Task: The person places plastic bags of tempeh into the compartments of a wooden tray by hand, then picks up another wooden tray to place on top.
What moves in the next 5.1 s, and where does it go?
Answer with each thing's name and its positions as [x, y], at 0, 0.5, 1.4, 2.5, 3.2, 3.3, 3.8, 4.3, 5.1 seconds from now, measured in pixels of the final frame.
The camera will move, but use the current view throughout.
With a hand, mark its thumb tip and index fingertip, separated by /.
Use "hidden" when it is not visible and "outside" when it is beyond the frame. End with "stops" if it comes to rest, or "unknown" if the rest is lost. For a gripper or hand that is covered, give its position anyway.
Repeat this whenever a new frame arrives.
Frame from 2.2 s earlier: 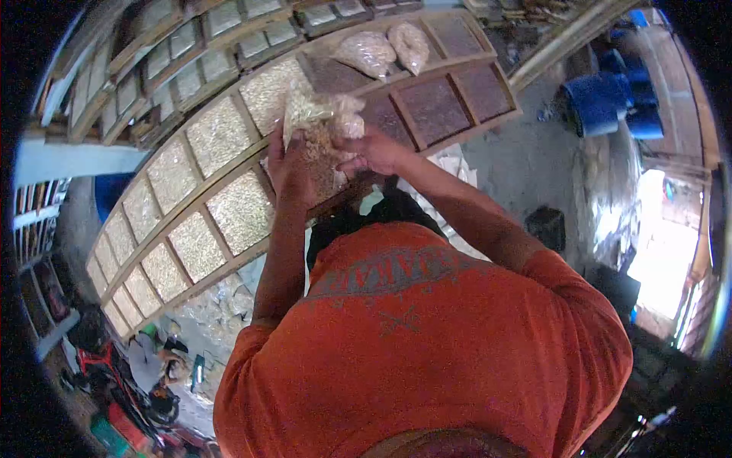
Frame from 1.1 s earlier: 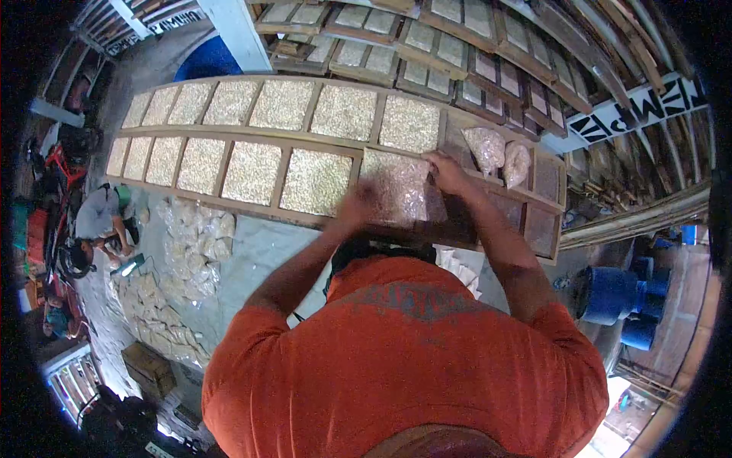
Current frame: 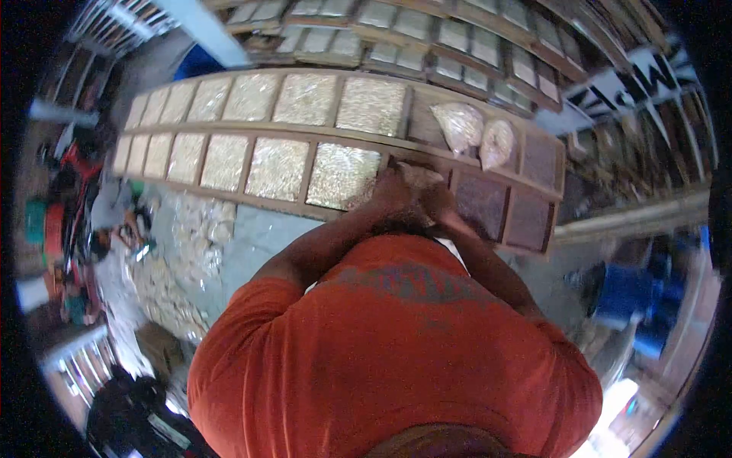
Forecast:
clear plastic bag of tempeh soybeans: [414, 189] [416, 190] [340, 175] stops
clear plastic bag of tempeh soybeans: [459, 126] [459, 126] [459, 126] [413, 182] [427, 190] [425, 186] [417, 189] [422, 187] [437, 118]
left hand: [417, 183]/[412, 167] [389, 198]/[394, 168] [446, 192]/[437, 160] [374, 168]/[338, 156] [415, 174]/[422, 179] [419, 173]/[416, 170] [395, 161]/[397, 152] [395, 154]/[405, 145] [430, 116]/[425, 101]
right hand: [425, 183]/[430, 175] [434, 220]/[438, 207] [502, 152]/[504, 141] [425, 178]/[431, 163] [447, 174]/[441, 172] [444, 176]/[431, 179] [441, 223]/[450, 213] [461, 165]/[464, 159] [452, 106]/[467, 98]

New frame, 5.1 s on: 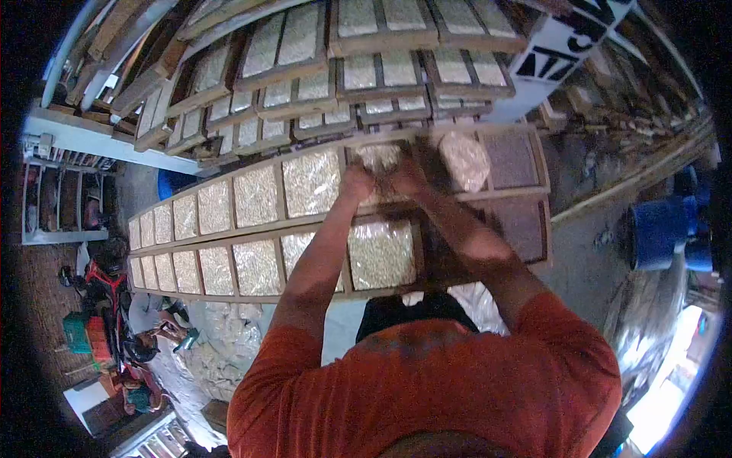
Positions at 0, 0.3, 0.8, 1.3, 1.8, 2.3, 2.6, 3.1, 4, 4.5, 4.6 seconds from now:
clear plastic bag of tempeh soybeans: [463, 160] [463, 160] [463, 160] [463, 154] [458, 155] [414, 203] [398, 234] [391, 238] [381, 244] [380, 229] [383, 227]
left hand: [372, 169]/[363, 152] [371, 172]/[361, 158] [364, 172]/[349, 147] [407, 155]/[390, 134] [405, 157]/[389, 133] [383, 219]/[386, 191] [374, 246]/[325, 233] [327, 255]/[369, 234] [349, 229]/[345, 210] [365, 240]/[353, 222] [376, 238]/[360, 218]
right hand: [390, 148]/[402, 133] [396, 158]/[401, 148] [421, 172]/[420, 164] [460, 158]/[465, 143] [447, 163]/[454, 145] [423, 209]/[414, 202] [406, 224]/[414, 208] [400, 234]/[397, 223] [411, 209]/[395, 196] [395, 233]/[396, 213] [390, 232]/[392, 210]

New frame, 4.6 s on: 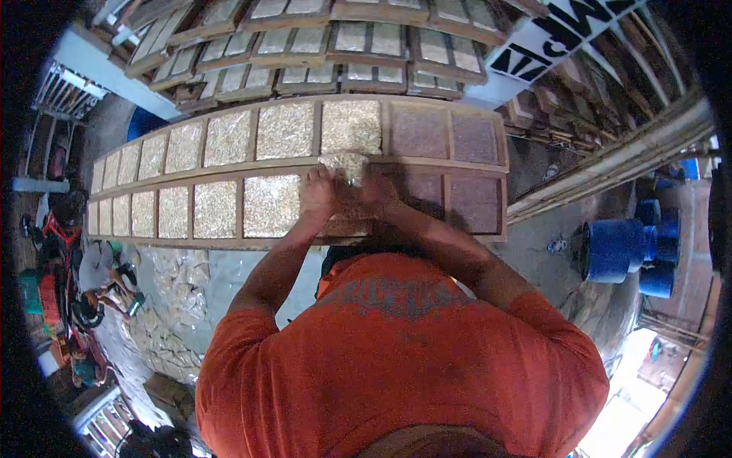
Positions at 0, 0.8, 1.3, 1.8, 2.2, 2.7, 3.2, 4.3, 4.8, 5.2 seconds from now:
clear plastic bag of tempeh soybeans: [347, 177] [422, 201] [418, 201] [415, 203] [415, 203] [415, 203] [415, 203] hidden hidden hidden
left hand: [338, 184]/[327, 163] [408, 210]/[401, 189] [397, 212]/[396, 209] [440, 204]/[426, 174] [447, 208]/[434, 178] [437, 194]/[418, 163] [442, 222]/[434, 190] [268, 357]/[273, 361] [249, 374]/[260, 374] [229, 377]/[236, 375]
right hand: [352, 182]/[357, 161] [442, 205]/[452, 179] [442, 219]/[442, 211] [470, 223]/[487, 208] [467, 225]/[479, 209] [465, 222]/[477, 205] [466, 224]/[477, 209] [312, 110]/[326, 98] [122, 308]/[116, 303] [171, 354]/[170, 346]

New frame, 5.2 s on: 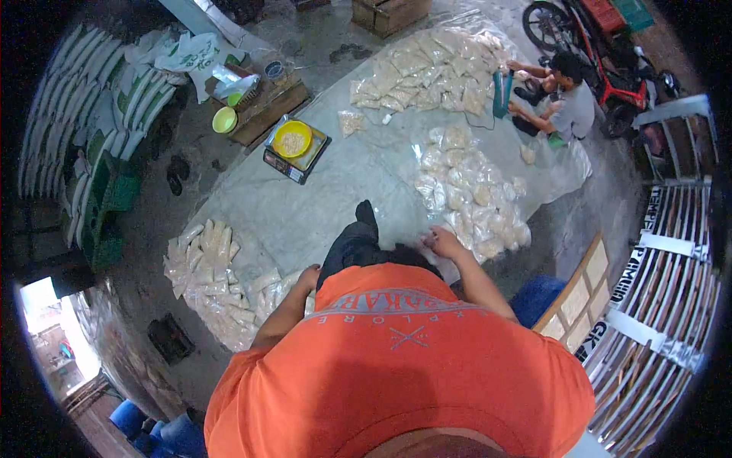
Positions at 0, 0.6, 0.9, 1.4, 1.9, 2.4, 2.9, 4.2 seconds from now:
clear plastic bag of tempeh soybeans: [351, 121] [351, 121] [351, 121] [352, 122] [303, 121] hidden hidden outside
clear plastic bag of tempeh soybeans: hidden hidden hidden [366, 104] [441, 207] [362, 307] [247, 295] outside
clear plastic bag of tempeh soybeans: hidden hidden hidden [364, 97] [440, 177] [340, 304] [245, 290] outside
left hand: [329, 270]/[325, 267] [353, 125]/[338, 119] [360, 130]/[356, 120] [347, 119]/[347, 116] [300, 119]/[297, 119] [337, 115]/[336, 109] [410, 277]/[419, 270] outside
right hand: [421, 236]/[430, 225] [400, 134]/[405, 133] [364, 101]/[365, 96] [361, 86]/[362, 82] [439, 151]/[448, 149] [356, 313]/[365, 324] [236, 316]/[231, 314] outside

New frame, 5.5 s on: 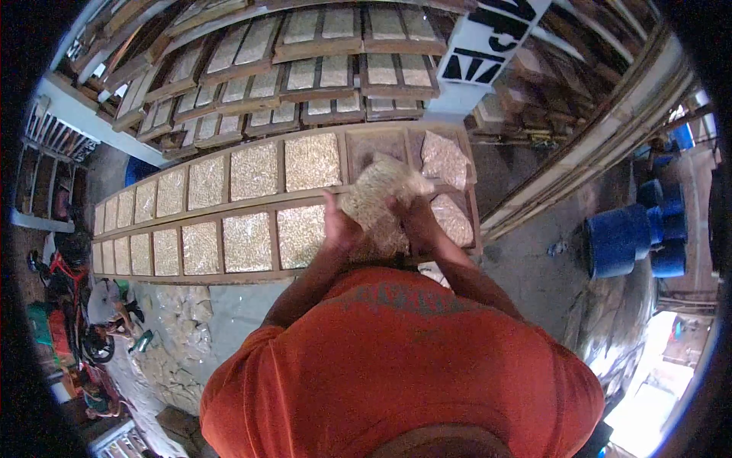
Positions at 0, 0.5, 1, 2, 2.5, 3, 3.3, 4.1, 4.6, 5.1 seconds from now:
clear plastic bag of tempeh soybeans: [381, 191] [373, 221] [373, 227] [378, 149] stops
clear plastic bag of tempeh soybeans: [445, 159] [445, 159] [445, 159] [445, 159] [445, 159] [443, 159] [444, 156] [378, 191] [371, 197] [363, 229]
left hand: [327, 185]/[370, 180] [347, 210]/[341, 196] [355, 221]/[343, 210] [352, 171]/[348, 157] [383, 122]/[365, 101] [407, 140]/[395, 120] [405, 144]/[393, 125] [360, 192]/[354, 175] [349, 198]/[359, 185] [333, 216]/[331, 204]
right hand: [396, 192]/[390, 191] [394, 214]/[390, 204] [394, 224]/[398, 217] [403, 172]/[405, 150] [424, 157]/[421, 149] [431, 160]/[431, 156] [432, 167]/[432, 160] [382, 193]/[380, 183] [390, 195]/[382, 197] [379, 213]/[380, 199]

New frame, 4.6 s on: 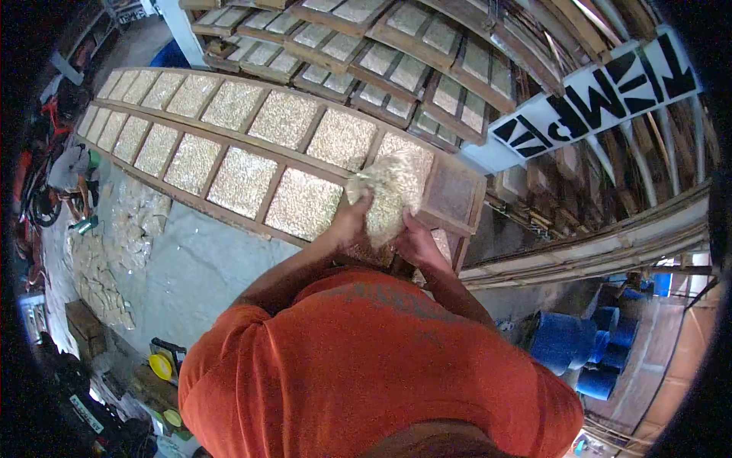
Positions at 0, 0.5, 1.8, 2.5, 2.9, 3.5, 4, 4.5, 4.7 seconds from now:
clear plastic bag of tempeh soybeans: [383, 200] [358, 226] [451, 191] stops
clear plastic bag of tempeh soybeans: [436, 252] [436, 252] [436, 252] [436, 252] [436, 252] [428, 250] [420, 231] [408, 220] [408, 231]
left hand: [372, 191]/[381, 184] [344, 200]/[346, 187] [458, 183]/[451, 169] [440, 191]/[441, 181] [492, 196]/[493, 171] [470, 195]/[469, 169] [413, 194]/[425, 198] [400, 249]/[405, 218] [383, 207]/[406, 219]
right hand: [407, 207]/[397, 206] [382, 219]/[388, 206] [463, 186]/[471, 175] [467, 222]/[471, 208] [464, 251]/[463, 243] [429, 255]/[434, 244] [436, 234]/[424, 221] [424, 234]/[415, 231] [427, 235]/[413, 227]

